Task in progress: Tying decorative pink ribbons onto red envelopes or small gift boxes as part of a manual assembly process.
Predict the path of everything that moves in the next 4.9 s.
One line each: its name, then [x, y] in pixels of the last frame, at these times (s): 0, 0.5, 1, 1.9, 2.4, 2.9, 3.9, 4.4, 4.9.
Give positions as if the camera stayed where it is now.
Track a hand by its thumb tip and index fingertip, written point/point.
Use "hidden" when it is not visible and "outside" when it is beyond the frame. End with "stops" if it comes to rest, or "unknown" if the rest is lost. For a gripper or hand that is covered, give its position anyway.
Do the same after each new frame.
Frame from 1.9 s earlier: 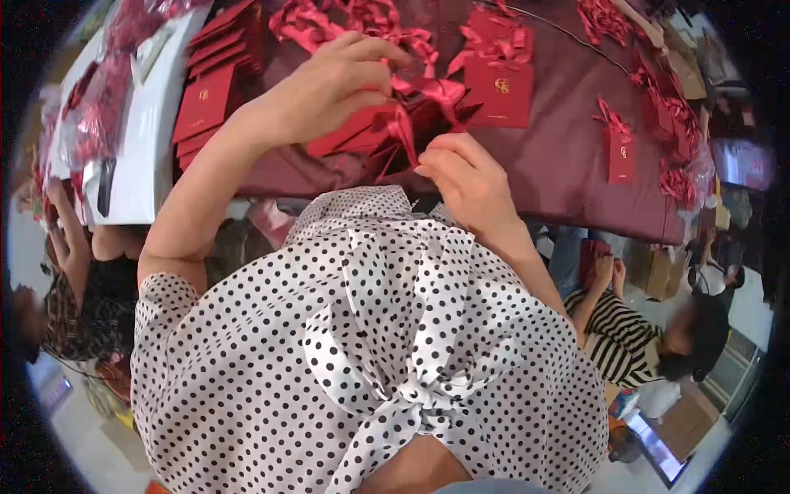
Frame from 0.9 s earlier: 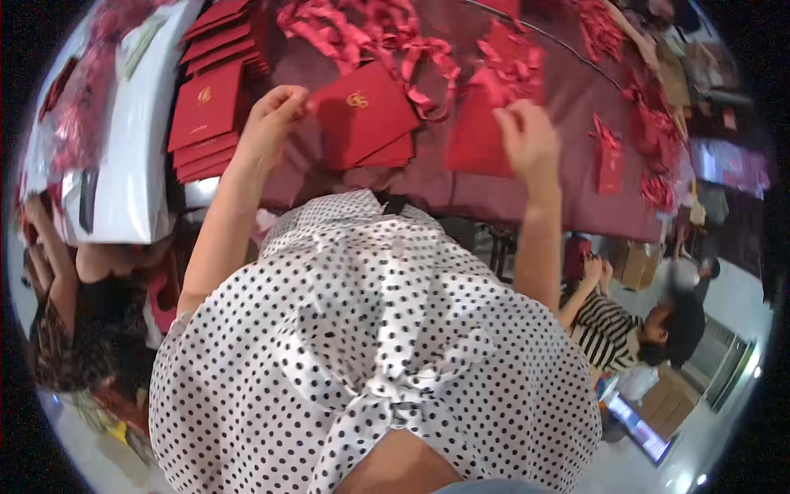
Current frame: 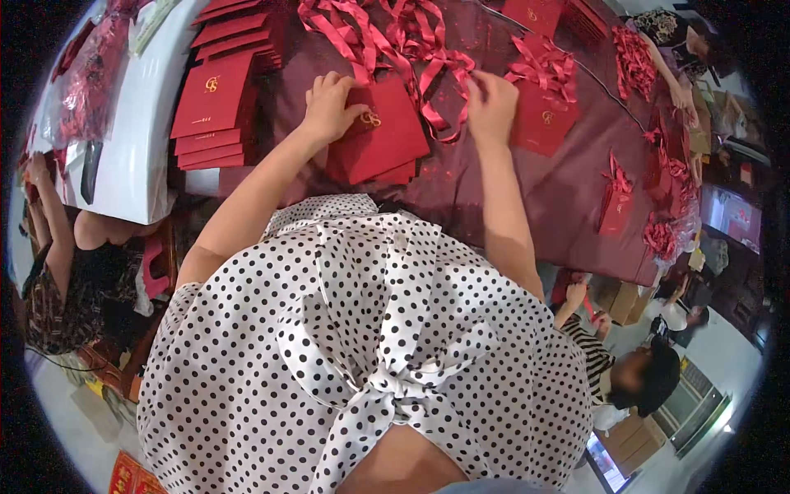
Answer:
red paper gift bag with gold logo: [377, 131] [362, 140] [348, 137] [356, 157] [363, 151] [474, 181] [456, 167] [475, 180] [440, 170]
pink satin ribbon: [447, 94] [442, 102] [410, 79] [399, 109] [399, 96] [425, 107] [412, 103] [428, 110] [469, 143]
left hand: [363, 107]/[354, 85] [365, 116]/[363, 103] [380, 95]/[384, 93] [393, 103]/[397, 107] [402, 101]/[397, 105] [378, 115]/[382, 113] [336, 71]/[339, 63] [382, 143]/[378, 132] [372, 128]/[364, 123]
right hand: [468, 82]/[477, 73] [451, 70]/[454, 65] [429, 94]/[427, 90] [413, 115]/[414, 113] [411, 114]/[415, 111] [396, 120]/[407, 108] [406, 132]/[417, 123] [429, 140]/[441, 117] [492, 161]/[494, 152]

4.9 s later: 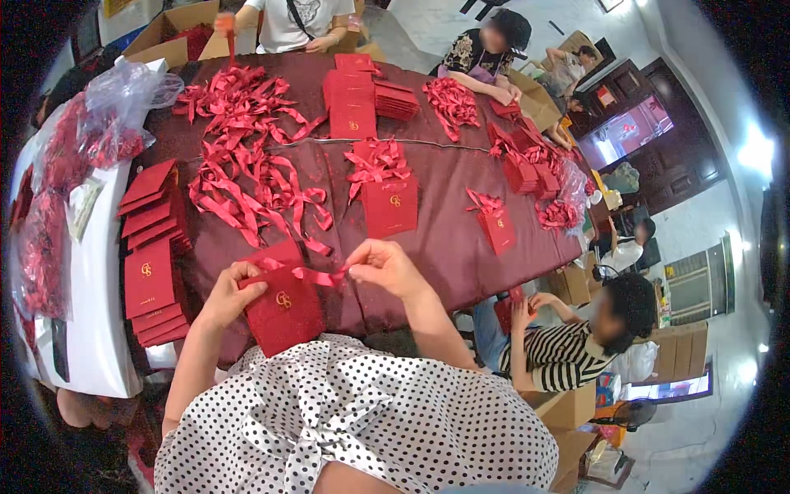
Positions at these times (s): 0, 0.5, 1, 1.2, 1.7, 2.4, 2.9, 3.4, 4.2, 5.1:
red paper gift bag with gold logo: [283, 309] [296, 307] [301, 306] [304, 306] [302, 306] [295, 318] [276, 324] [273, 327] [281, 307] [389, 207]
red paper gift bag with gold logo: [279, 252] [279, 252] [279, 252] [279, 252] [279, 252] [279, 252] [279, 252] [279, 252] [279, 252] [248, 317]
pink satin ribbon: [311, 275] [301, 270] [303, 271] [302, 274] [293, 272] [276, 269] [264, 270] [267, 276] [273, 284] [372, 174]
left hand: [261, 285]/[255, 284] [265, 286]/[270, 282] [256, 280]/[266, 281] [257, 281]/[267, 278] [252, 278]/[264, 280] [257, 287]/[257, 281] [241, 295]/[246, 291] [223, 294]/[225, 289] [231, 278]/[232, 284] [223, 282]/[213, 285]
right hand: [351, 271]/[349, 262] [283, 255]/[282, 256] [280, 265]/[276, 262] [277, 271]/[273, 268] [273, 285]/[270, 280] [267, 295]/[270, 292] [251, 307]/[259, 288] [263, 329]/[269, 312] [288, 334]/[304, 312] [318, 230]/[323, 229]

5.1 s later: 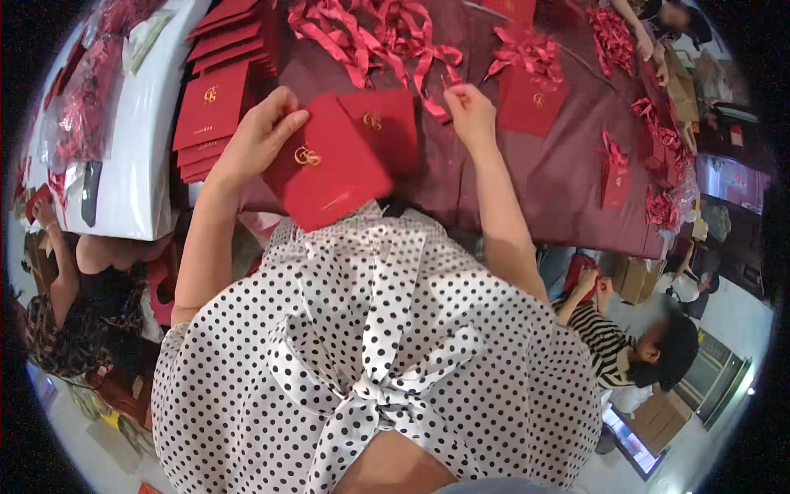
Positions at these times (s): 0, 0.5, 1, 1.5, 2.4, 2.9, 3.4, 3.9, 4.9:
red paper gift bag with gold logo: [323, 163] [376, 153] [376, 157] [373, 152] [349, 164] [345, 167] [353, 173] [327, 171] [361, 176]
pink satin ribbon: [437, 82] [440, 93] [399, 93] [393, 95] [371, 97] [346, 107] [351, 107] [333, 116] [371, 111]
left hand: [308, 115]/[293, 117] [359, 117]/[360, 108] [361, 117]/[368, 108] [368, 109]/[365, 108] [354, 117]/[349, 115] [338, 125]/[337, 109] [335, 139]/[340, 137] [286, 101]/[287, 96] [340, 130]/[323, 132]
right hand: [442, 91]/[446, 92] [451, 88]/[454, 88] [396, 113]/[398, 108] [388, 108]/[393, 104] [368, 124]/[367, 122] [349, 130]/[358, 119] [348, 146]/[362, 120] [358, 152]/[376, 134] [392, 122]/[405, 114]

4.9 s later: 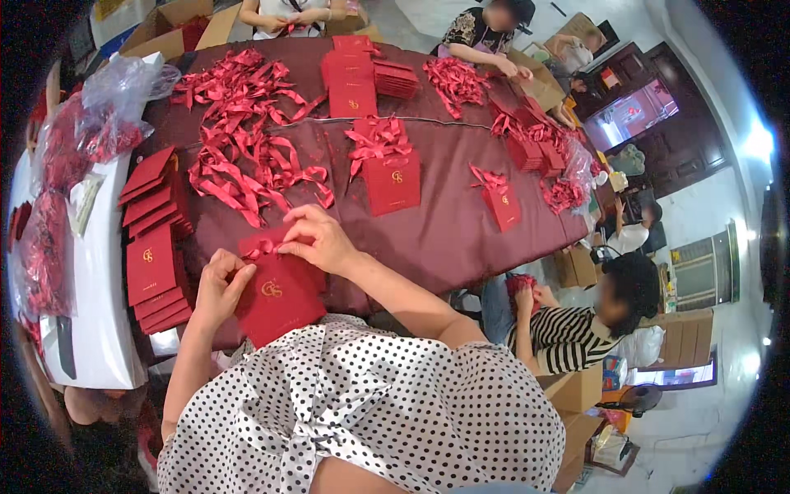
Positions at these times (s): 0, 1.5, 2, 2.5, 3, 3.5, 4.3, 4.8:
red paper gift bag with gold logo: [279, 300] [292, 286] [291, 290] [292, 289] [284, 290] [281, 295] [276, 297] [273, 292]
pink satin ribbon: [264, 248] [284, 246] [259, 255] [267, 251] [274, 240] [268, 245] [265, 244] [264, 251]
left hand: [250, 268]/[239, 273] [271, 262]/[266, 266] [263, 267]/[262, 271] [270, 266]/[264, 266] [261, 263]/[259, 267] [262, 258]/[263, 264] [250, 263]/[252, 264] [220, 248]/[215, 241]
right hand: [283, 250]/[291, 241] [300, 223]/[297, 221] [271, 262]/[272, 252] [279, 257]/[277, 254] [283, 255]/[285, 251] [276, 270]/[276, 264] [266, 277]/[268, 260] [288, 291]/[289, 284]

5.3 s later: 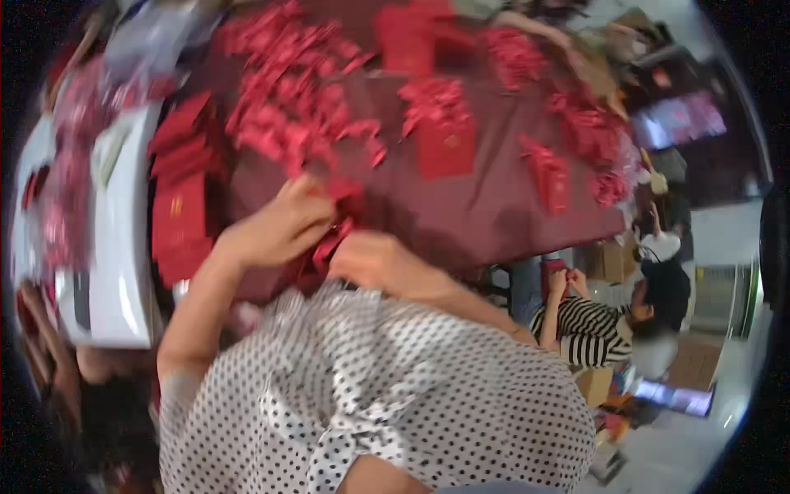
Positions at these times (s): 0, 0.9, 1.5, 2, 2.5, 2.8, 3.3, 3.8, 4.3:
red paper gift bag with gold logo: [318, 262] [320, 258] [314, 251] [313, 242] [457, 220] [457, 190] [453, 177] stops
red paper gift bag with gold logo: [346, 198] [346, 198] [346, 198] [346, 198] [346, 198] [346, 198] [326, 225] [338, 237] [348, 247]
pink satin ribbon: [333, 241] [324, 234] [318, 229] [321, 211] [454, 188] [459, 155] [448, 138] [448, 138] hidden
pink satin ribbon: hidden hidden hidden hidden hidden [369, 147] [359, 144] [362, 147] [364, 196]
left hand: [324, 225]/[320, 220] [323, 253]/[341, 232] [329, 229]/[322, 227] [320, 186]/[311, 196] [300, 209]/[298, 219] [307, 235]/[307, 244] [320, 207]/[314, 186] [319, 227]/[310, 204] [320, 209]/[317, 202]
right hand: [343, 279]/[345, 272] [336, 277]/[342, 267] [339, 271]/[347, 261] [343, 252]/[352, 244] [461, 204]/[468, 207] [465, 165]/[473, 163] [380, 157]/[380, 155] [361, 176]/[364, 175] [359, 213]/[360, 209]

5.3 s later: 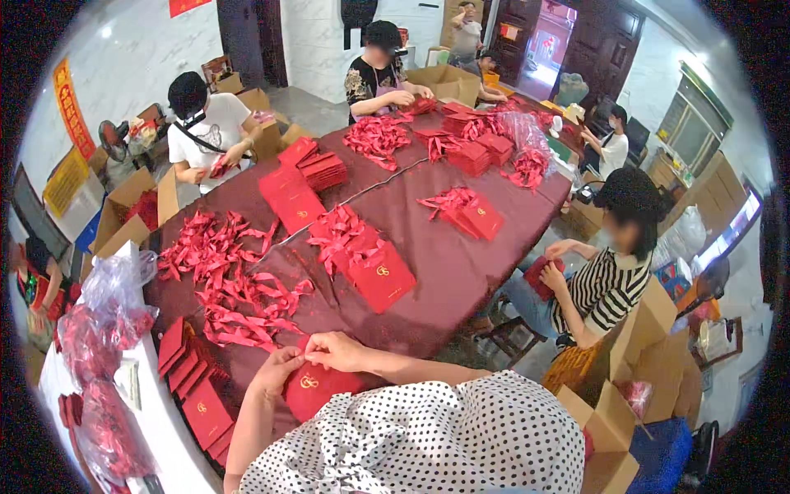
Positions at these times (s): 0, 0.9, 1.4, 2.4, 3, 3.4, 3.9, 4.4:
red paper gift bag with gold logo: [318, 388] [302, 388] [302, 398] [302, 391] [285, 390] [301, 387] [305, 375] [318, 378]
pink satin ribbon: [304, 346] [310, 336] [305, 351] [300, 353] [292, 353] [308, 356] [297, 346] [331, 337]
left hand: [305, 358]/[305, 357] [295, 346]/[301, 345] [298, 352]/[301, 356] [301, 356]/[300, 349] [260, 351]/[258, 349] [299, 384]/[285, 373] [291, 363]/[286, 362] [292, 372]/[284, 378]
right hand: [308, 357]/[309, 356] [315, 333]/[314, 331] [315, 348]/[317, 345] [309, 357]/[305, 349] [324, 358]/[320, 351] [323, 365]/[319, 359] [315, 354]/[305, 333] [350, 332]/[343, 327]

